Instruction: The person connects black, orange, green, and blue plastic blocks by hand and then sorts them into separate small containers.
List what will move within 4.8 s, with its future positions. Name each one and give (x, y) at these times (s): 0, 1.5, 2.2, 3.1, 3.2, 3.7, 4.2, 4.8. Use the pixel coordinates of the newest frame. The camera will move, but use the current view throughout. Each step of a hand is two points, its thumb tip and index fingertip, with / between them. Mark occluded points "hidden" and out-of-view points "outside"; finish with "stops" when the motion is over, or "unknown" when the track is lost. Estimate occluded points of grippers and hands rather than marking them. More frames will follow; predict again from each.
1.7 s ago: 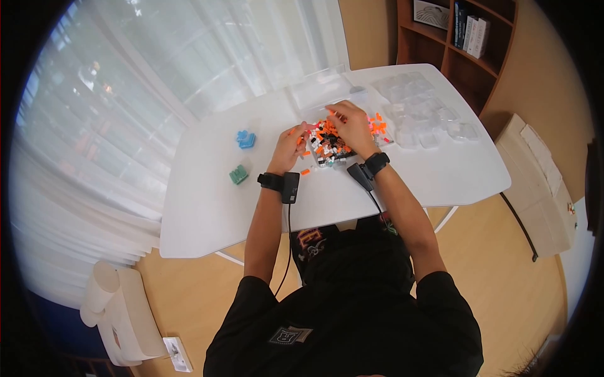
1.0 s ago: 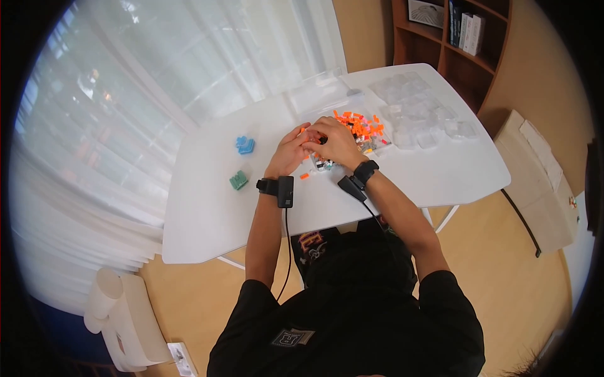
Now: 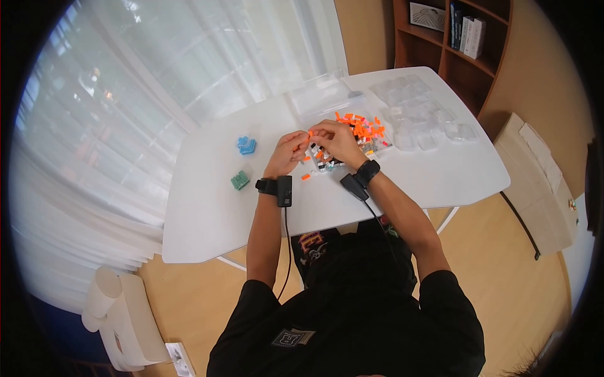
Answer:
right hand: (312, 139)/(311, 132) (317, 136)/(313, 127) (323, 130)/(320, 118) (313, 144)/(310, 128) (312, 148)/(309, 133) stops

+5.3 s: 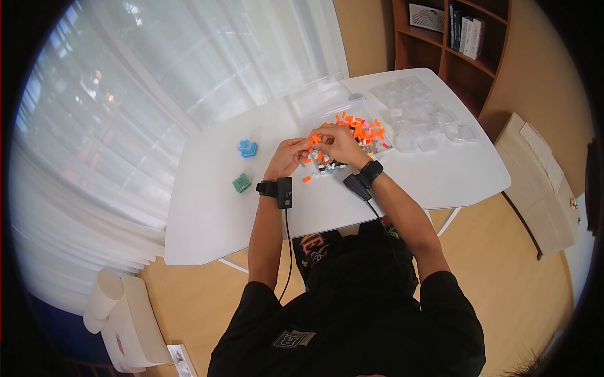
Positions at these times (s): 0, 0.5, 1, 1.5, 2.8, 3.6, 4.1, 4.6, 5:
stack of orange blocks: (314, 139) (314, 140) (315, 139) (315, 141) (314, 142) (302, 149) (307, 146) (313, 141) (313, 144)
right hand: (314, 146)/(311, 137) (315, 147)/(312, 137) (313, 149)/(312, 137) (316, 147)/(313, 138) (316, 147)/(313, 139) (325, 133)/(324, 128) (336, 123)/(333, 116) (317, 146)/(315, 135) (316, 150)/(313, 142)

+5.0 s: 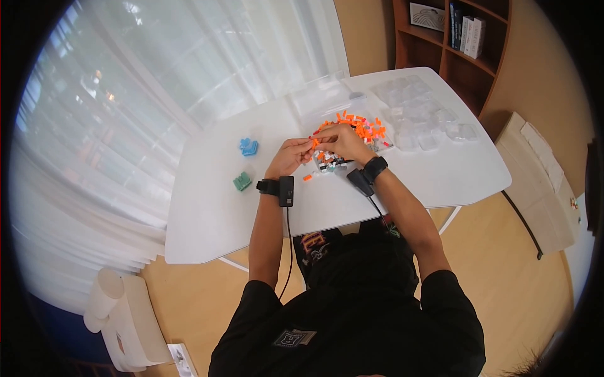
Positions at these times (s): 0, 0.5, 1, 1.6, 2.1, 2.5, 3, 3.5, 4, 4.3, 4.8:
small clear plastic box: (243, 181) (243, 181) (243, 181) (243, 181) (243, 181) (243, 181) (243, 181) (243, 181) (243, 181) (243, 181) (259, 168)
bunch of green blocks: (243, 181) (243, 181) (243, 181) (243, 181) (243, 181) (243, 181) (243, 181) (243, 181) (243, 181) (243, 181) (259, 168)
stack of orange blocks: (314, 142) (316, 143) (316, 143) (315, 138) (335, 123) (345, 120) (350, 120) hidden hidden hidden hidden
left hand: (309, 141)/(314, 146) (310, 142)/(313, 151) (312, 142)/(312, 153) (311, 137)/(314, 147) (302, 148)/(299, 150) (316, 179)/(309, 153) (308, 175)/(307, 173) (319, 121)/(320, 118) (306, 124)/(306, 125) (257, 153)/(255, 149) (262, 179)/(254, 161)
right hand: (317, 149)/(314, 140) (317, 149)/(315, 140) (318, 150)/(316, 141) (317, 142)/(314, 135) (330, 129)/(328, 120) (341, 121)/(334, 115) (344, 118)/(339, 117) (348, 115)/(343, 113) (337, 129)/(331, 130) (341, 122)/(334, 122) (355, 108)/(348, 107)

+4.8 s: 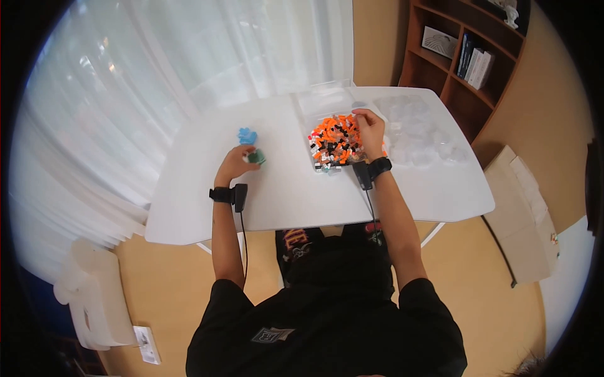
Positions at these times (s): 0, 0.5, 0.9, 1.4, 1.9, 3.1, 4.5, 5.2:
small clear plastic box: (256, 157) (295, 148) (297, 146) (294, 144) (294, 147) (305, 129) hidden (274, 131)
bunch of green blocks: (256, 157) (295, 148) (297, 146) (294, 144) (295, 149) (305, 129) (312, 147) (304, 153)
left hand: (257, 169)/(252, 150) (302, 161)/(304, 135) (305, 159)/(306, 140) (301, 147)/(306, 148) (301, 154)/(304, 149) (313, 141)/(304, 125) (272, 138)/(264, 140) (278, 142)/(277, 149)
right hand: (358, 116)/(352, 114) (306, 155)/(301, 137) (303, 155)/(304, 141) (305, 148)/(304, 140) (303, 147)/(301, 141) (317, 121)/(307, 128) (308, 132)/(299, 141) (295, 157)/(296, 158)

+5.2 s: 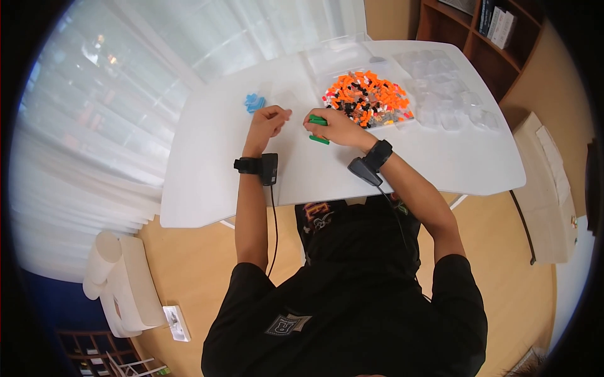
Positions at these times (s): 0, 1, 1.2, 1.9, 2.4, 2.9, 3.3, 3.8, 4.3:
bunch of green blocks: (318, 123) (324, 141) (324, 144) stops
green block strip: hidden hidden hidden (340, 149) (340, 149) (337, 139) (332, 125) (326, 107) (310, 112)
left hand: (287, 111)/(286, 120) (304, 123)/(303, 122) (303, 122)/(302, 122) (316, 116)/(317, 114) (329, 134)/(327, 129) (336, 145)/(331, 138) (327, 112)/(327, 109) (325, 112)/(326, 108) (320, 110)/(325, 110)
right hand: (308, 128)/(309, 128) (314, 128)/(313, 121) (315, 126)/(313, 122) (346, 90)/(340, 89) (368, 79)/(361, 78) (348, 89)/(345, 91) (330, 106)/(335, 112) (330, 105)/(330, 112) (328, 107)/(329, 115)

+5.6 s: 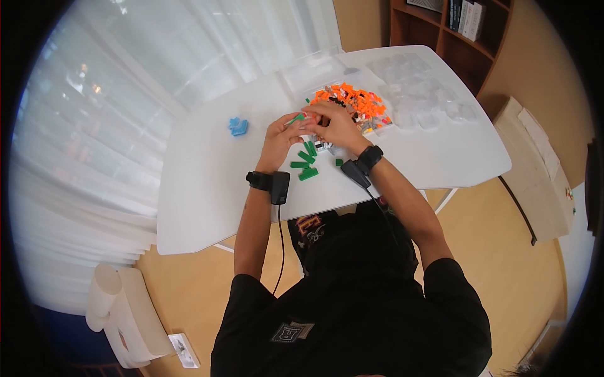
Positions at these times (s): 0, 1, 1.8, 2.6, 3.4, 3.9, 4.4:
green block strip: (296, 119) (306, 128) stops
left hand: (297, 121)/(303, 116) (299, 125)/(307, 134) stops
right hand: (309, 124)/(309, 108) (308, 134)/(306, 126) (306, 134)/(306, 128) (307, 135)/(305, 125) (305, 135)/(306, 125) (305, 134)/(304, 130) (305, 132)/(303, 123)

